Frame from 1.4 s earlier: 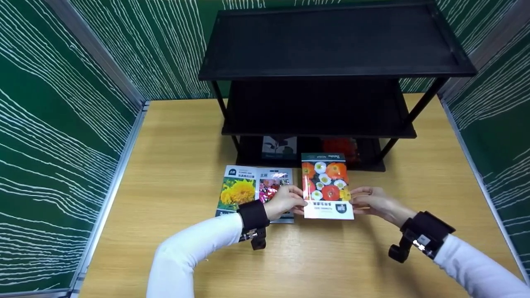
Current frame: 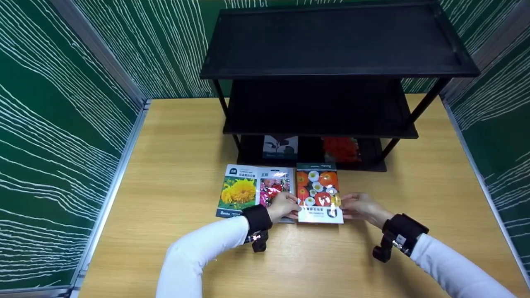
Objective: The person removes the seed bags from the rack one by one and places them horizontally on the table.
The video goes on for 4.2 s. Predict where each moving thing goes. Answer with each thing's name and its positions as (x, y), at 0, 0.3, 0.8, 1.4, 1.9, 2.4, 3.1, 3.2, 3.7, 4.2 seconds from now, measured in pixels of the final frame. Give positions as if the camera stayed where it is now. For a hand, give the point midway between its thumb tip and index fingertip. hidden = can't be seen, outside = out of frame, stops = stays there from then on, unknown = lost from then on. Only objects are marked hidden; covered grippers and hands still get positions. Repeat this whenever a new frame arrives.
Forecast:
left hand: (310, 204) (309, 206) (308, 206) (306, 206) (306, 207) (307, 207) (300, 193) (300, 189) (288, 170) (279, 155)
right hand: (350, 202) (349, 204) (345, 203) (344, 205) (344, 206) (345, 206) (343, 199) (342, 196) (333, 181) (325, 162)

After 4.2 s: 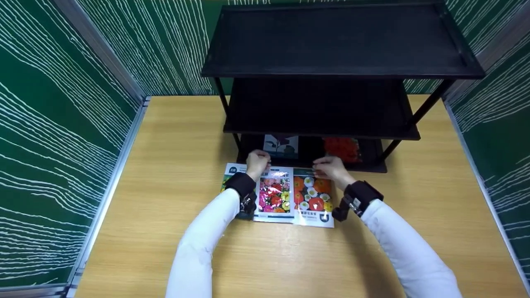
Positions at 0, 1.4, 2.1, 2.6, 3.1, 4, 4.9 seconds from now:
purple leaf plant seed bag: (281, 143) (281, 143) (283, 144) (283, 144) (283, 144) (289, 146) (303, 153)
left hand: (279, 155) (276, 144) (276, 146) unknown
right hand: (325, 163) (314, 152) (313, 153) (312, 154) (312, 155) (321, 159) (336, 166)

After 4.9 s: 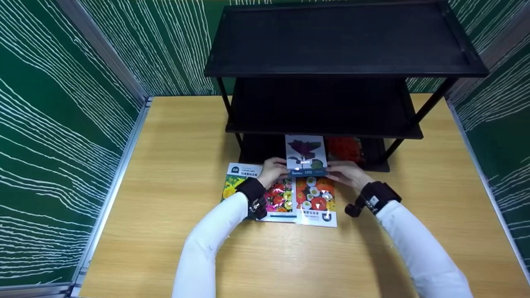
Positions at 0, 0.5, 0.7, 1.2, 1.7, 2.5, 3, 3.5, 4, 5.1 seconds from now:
purple leaf plant seed bag: (306, 152) (317, 159) (322, 162) (333, 170) (342, 180) (351, 195) (354, 198) stops
left hand: (299, 165) (311, 173) (316, 176) (325, 184) (333, 193) (343, 209) (346, 214) (345, 215) (344, 216) (338, 180)
right hand: (339, 165) (349, 174) (353, 180) (364, 190) (374, 201) (382, 214) (385, 219) (384, 220) (386, 220) (390, 191)

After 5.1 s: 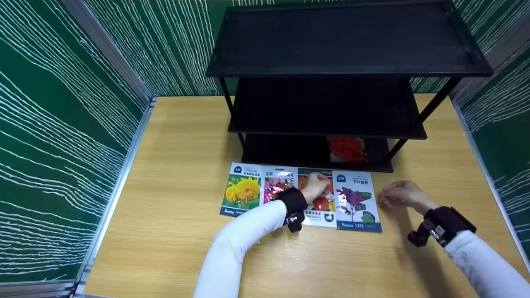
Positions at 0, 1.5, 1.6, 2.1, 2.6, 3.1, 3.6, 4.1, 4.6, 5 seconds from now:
left hand: (340, 180) (341, 149) (341, 148) (343, 146) (341, 144) (343, 143) (341, 144) (340, 143) (340, 155) (342, 159)
right hand: (393, 191) (378, 150) (379, 148) (382, 145) (380, 144) (377, 146) (378, 145) (380, 149) (374, 155) (375, 160)

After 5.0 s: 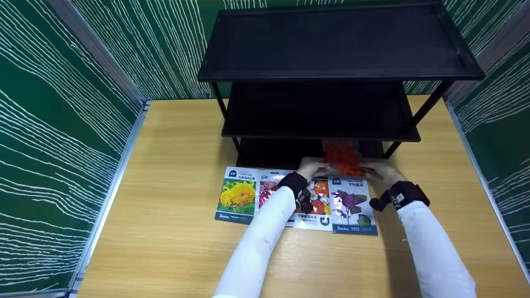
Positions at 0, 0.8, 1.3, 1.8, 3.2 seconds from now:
red flower seed bag: (343, 155) (353, 161) (365, 172) (374, 187) (384, 202)
left hand: (338, 161) (347, 170) (359, 184) (369, 200) (377, 216)
right hand: (370, 162) (384, 169) (397, 183) (406, 199) (414, 217)

